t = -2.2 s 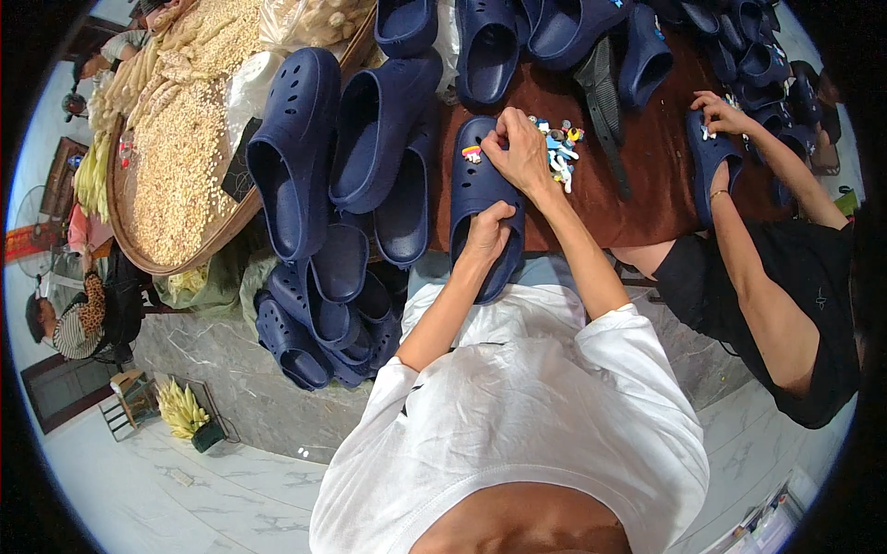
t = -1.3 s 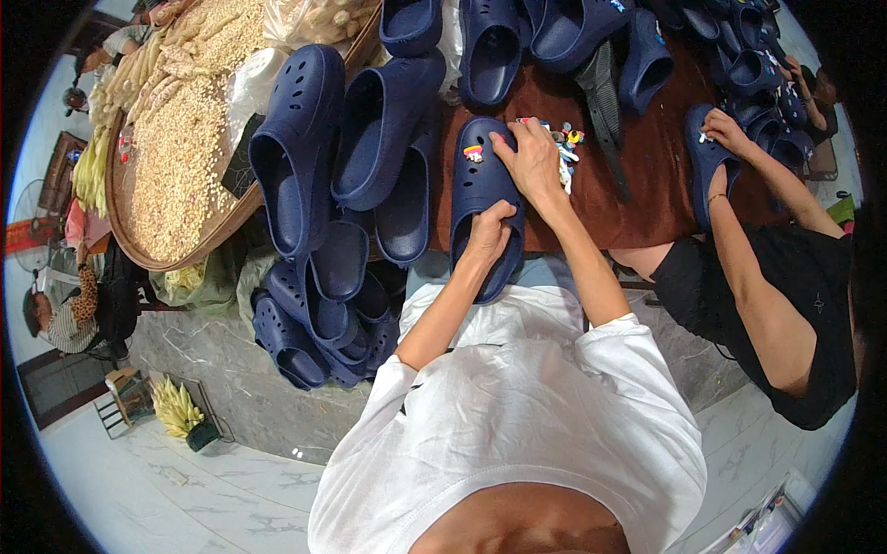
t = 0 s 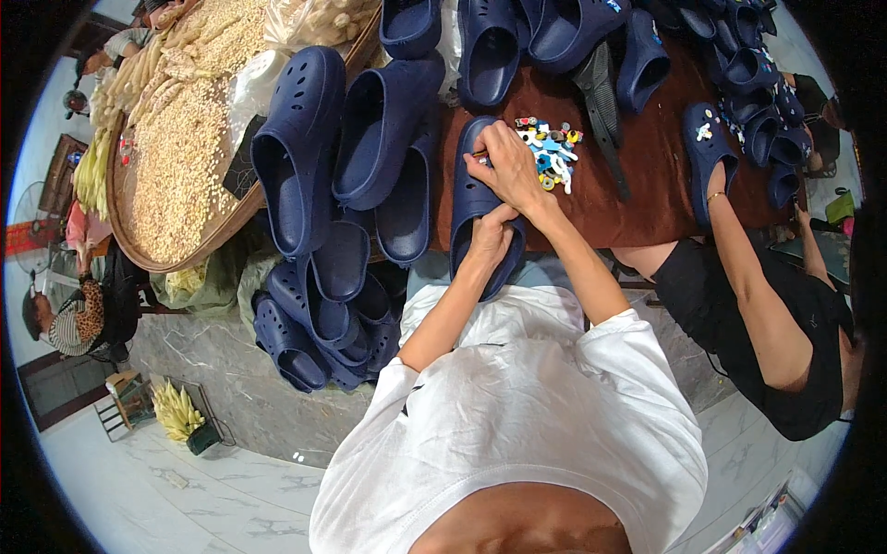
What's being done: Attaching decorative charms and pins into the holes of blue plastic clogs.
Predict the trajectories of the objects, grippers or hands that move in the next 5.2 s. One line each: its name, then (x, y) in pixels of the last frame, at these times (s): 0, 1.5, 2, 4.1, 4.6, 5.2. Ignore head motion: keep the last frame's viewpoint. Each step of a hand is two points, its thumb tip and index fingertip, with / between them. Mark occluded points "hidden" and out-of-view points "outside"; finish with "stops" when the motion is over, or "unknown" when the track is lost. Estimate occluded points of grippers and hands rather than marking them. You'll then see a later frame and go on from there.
left hand: (512, 207)/(514, 200) (515, 218)/(508, 203) (493, 439)/(669, 340) outside (480, 285)/(481, 279) (487, 215)/(489, 209)
right hand: (469, 159)/(482, 145) (545, 154)/(544, 139) (514, 202)/(523, 181) (513, 207)/(520, 185) (508, 233)/(524, 196) (503, 247)/(510, 212)

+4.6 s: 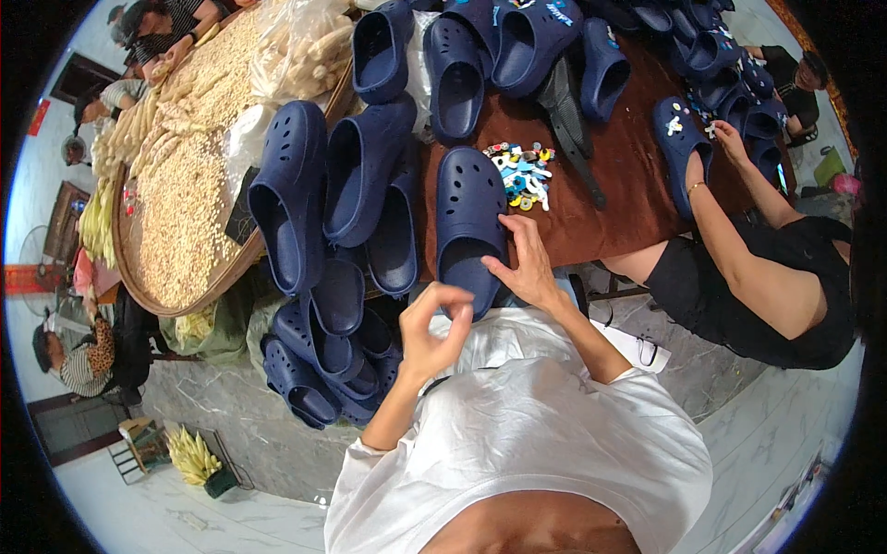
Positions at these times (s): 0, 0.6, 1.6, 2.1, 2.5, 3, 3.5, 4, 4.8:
navy blue plastic clog: (470, 230) (454, 241) stops
blue flower charm: hidden hidden (493, 218) (487, 243) (489, 247) stops
left hand: (464, 306)/(464, 301) (469, 242)/(472, 236) (460, 226)/(465, 223) (459, 229)/(467, 232) (484, 254)/(475, 245) (490, 258)/(472, 246) (487, 252)/(469, 246) (476, 249)/(465, 238) (471, 242)/(465, 232)
right hand: (491, 256)/(502, 219) (487, 270)/(490, 236) (495, 228)/(502, 218) (495, 245)/(491, 236) (493, 251)/(489, 240) (495, 252)/(493, 245) (499, 245)/(495, 243) (515, 208)/(518, 197) (535, 207)/(537, 196)

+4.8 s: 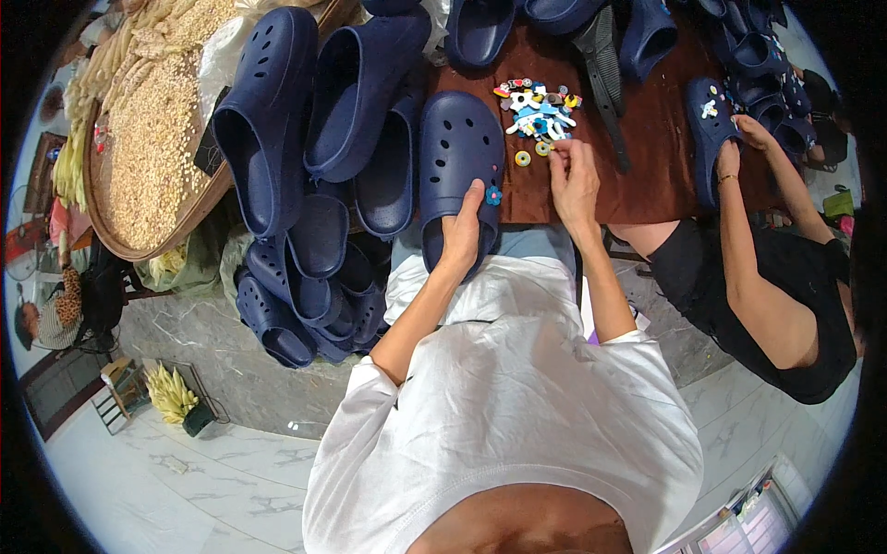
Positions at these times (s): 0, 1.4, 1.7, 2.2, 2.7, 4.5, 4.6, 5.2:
navy blue plastic clog: (462, 181) (461, 182) (461, 182) (460, 185) (458, 184) (456, 188) (455, 190) (457, 204)
blue flower charm: (493, 195) (497, 198) (497, 198) (495, 196) (493, 192) (494, 207) (494, 208) (500, 223)
white long-eared character charm: hidden (496, 167) (497, 170) (492, 166) (494, 160) (498, 177) (497, 178) (504, 193)
yellow ring charm: (523, 158) (523, 158) (523, 158) (523, 158) (523, 158) (493, 136) (490, 134) (489, 144)
left hand: (478, 183)/(470, 169) (482, 190)/(479, 176) (481, 190)/(479, 177) (482, 191)/(481, 178) (480, 181)/(479, 167) (469, 189)/(467, 172) (469, 190)/(466, 173) (483, 203)/(472, 182)
right hand: (553, 155)/(558, 144) (504, 164)/(499, 152) (503, 167)/(499, 157) (497, 167)/(498, 156) (503, 185)/(507, 162) (504, 149)/(499, 126) (501, 148)/(495, 123) (496, 154)/(497, 138)

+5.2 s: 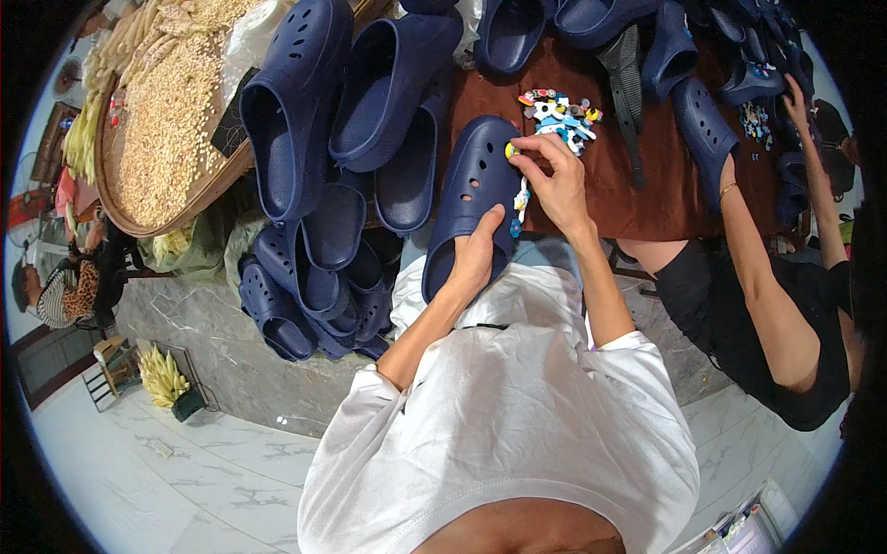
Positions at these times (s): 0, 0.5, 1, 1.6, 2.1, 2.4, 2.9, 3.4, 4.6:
navy blue plastic clog: (474, 206) (472, 210) (468, 216) (463, 223) (461, 226) (466, 221) (468, 218) (466, 222) (454, 230)
blue flower charm: (516, 229) (516, 234) (512, 239) (508, 246) (505, 252) (507, 251) (497, 247) (497, 249) (500, 254)
white long-eared character charm: (521, 199) (521, 205) (517, 210) (515, 215) (515, 223) stops
yellow ring charm: (510, 150) (516, 160) (514, 163) (512, 174) (513, 183) (513, 180) (507, 176) (509, 179) (516, 191)
small dark red charm: hidden hidden (513, 124) (513, 124) (513, 124) (513, 124) (513, 124) hidden (505, 173)
left hand: (500, 207)/(490, 187) (505, 218)/(494, 194) (509, 226)/(494, 200) (502, 230)/(484, 203) (497, 240)/(484, 214) (497, 234)/(484, 211) (467, 212)/(477, 200) (473, 216)/(474, 201) (489, 228)/(482, 209)
right hand: (517, 160)/(518, 144) (525, 167)/(523, 154) (520, 172)/(520, 154) (514, 175)/(519, 149) (511, 184)/(510, 147) (511, 182)/(512, 148) (527, 157)/(525, 144) (516, 129)/(517, 116) (507, 178)/(515, 150)

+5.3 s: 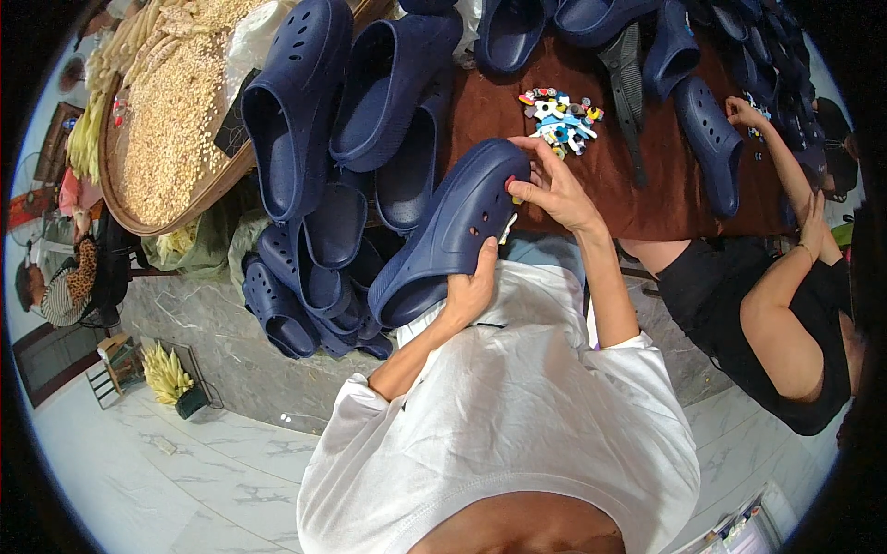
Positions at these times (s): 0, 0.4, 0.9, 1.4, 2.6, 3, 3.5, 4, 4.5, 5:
navy blue plastic clog: (452, 230) (460, 228) (468, 228) (469, 227) (454, 234) (449, 237) (448, 239) (457, 233) (470, 227) (470, 226)
white long-eared character charm: (509, 227) (514, 234) (509, 241) (512, 234) (512, 236) (508, 236) (503, 239) (511, 243) stops
yellow ring charm: (559, 151) (559, 151) (559, 151) (558, 155) (503, 198) (503, 201) (502, 215) (502, 212) (504, 208) (500, 204)
left hand: (493, 241)/(487, 224) (488, 236)/(486, 217) (457, 223)/(474, 213) (456, 218)/(474, 209) (485, 229)/(492, 209) (493, 236)/(495, 214) (482, 248)/(483, 234) (484, 243)/(486, 227) (476, 235)/(483, 220) (468, 230)/(483, 219)
right hand: (507, 187)/(509, 144) (504, 185)/(511, 146) (511, 178)/(517, 157) (555, 162)/(568, 153) (505, 205)/(508, 189) (509, 213)/(510, 196) (504, 217)/(530, 182) (502, 215)/(524, 162) (499, 216)/(537, 159) (496, 213)/(535, 158)

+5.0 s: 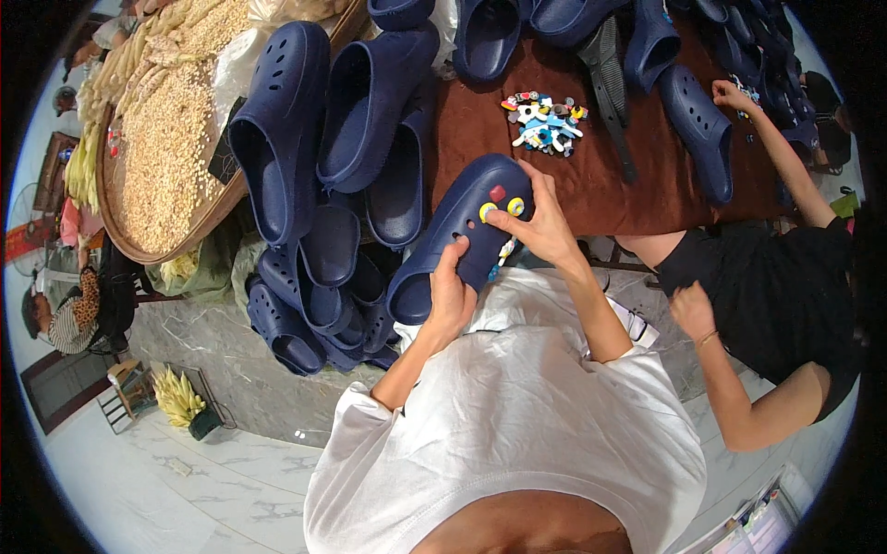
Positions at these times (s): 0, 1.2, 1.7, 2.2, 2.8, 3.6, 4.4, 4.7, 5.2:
navy blue plastic clog: (462, 235) (459, 233) (457, 232) (458, 228) (458, 231) (466, 226) (485, 187) (480, 198) (495, 183)
white long-eared character charm: (507, 249) (506, 243) hidden hidden hidden (509, 239) (518, 180) (521, 155) (525, 146)
yellow ring charm: (516, 206) (508, 202) hidden hidden hidden (513, 197) (510, 127) (501, 127) (497, 114)
small dark red charm: (498, 193) (491, 187) (493, 185) (498, 188) (496, 193) (493, 183) (485, 119) (476, 123) (472, 114)
yellow ring charm: (488, 212) (483, 205) (482, 201) (485, 203) (485, 208) (484, 202) (485, 135) (478, 139) (478, 131)
blue flower charm: hidden hidden (464, 212) (470, 214) (472, 220) (466, 211) (473, 149) (467, 155) (473, 149)
left hand: (460, 240)/(475, 227) (450, 224)/(466, 217) (453, 220)/(463, 213) (468, 224)/(467, 214) (467, 222)/(464, 215) (470, 216)/(465, 207) (464, 215)/(470, 197) (460, 244)/(438, 212) (453, 198)/(449, 167)
right hand: (486, 221)/(522, 163) (507, 188)/(511, 178) (481, 232)/(477, 221) (485, 229)/(485, 218) (481, 227)/(482, 219) (520, 224)/(520, 211) (490, 199)/(497, 165) (504, 207)/(495, 179) (528, 188)/(538, 164)

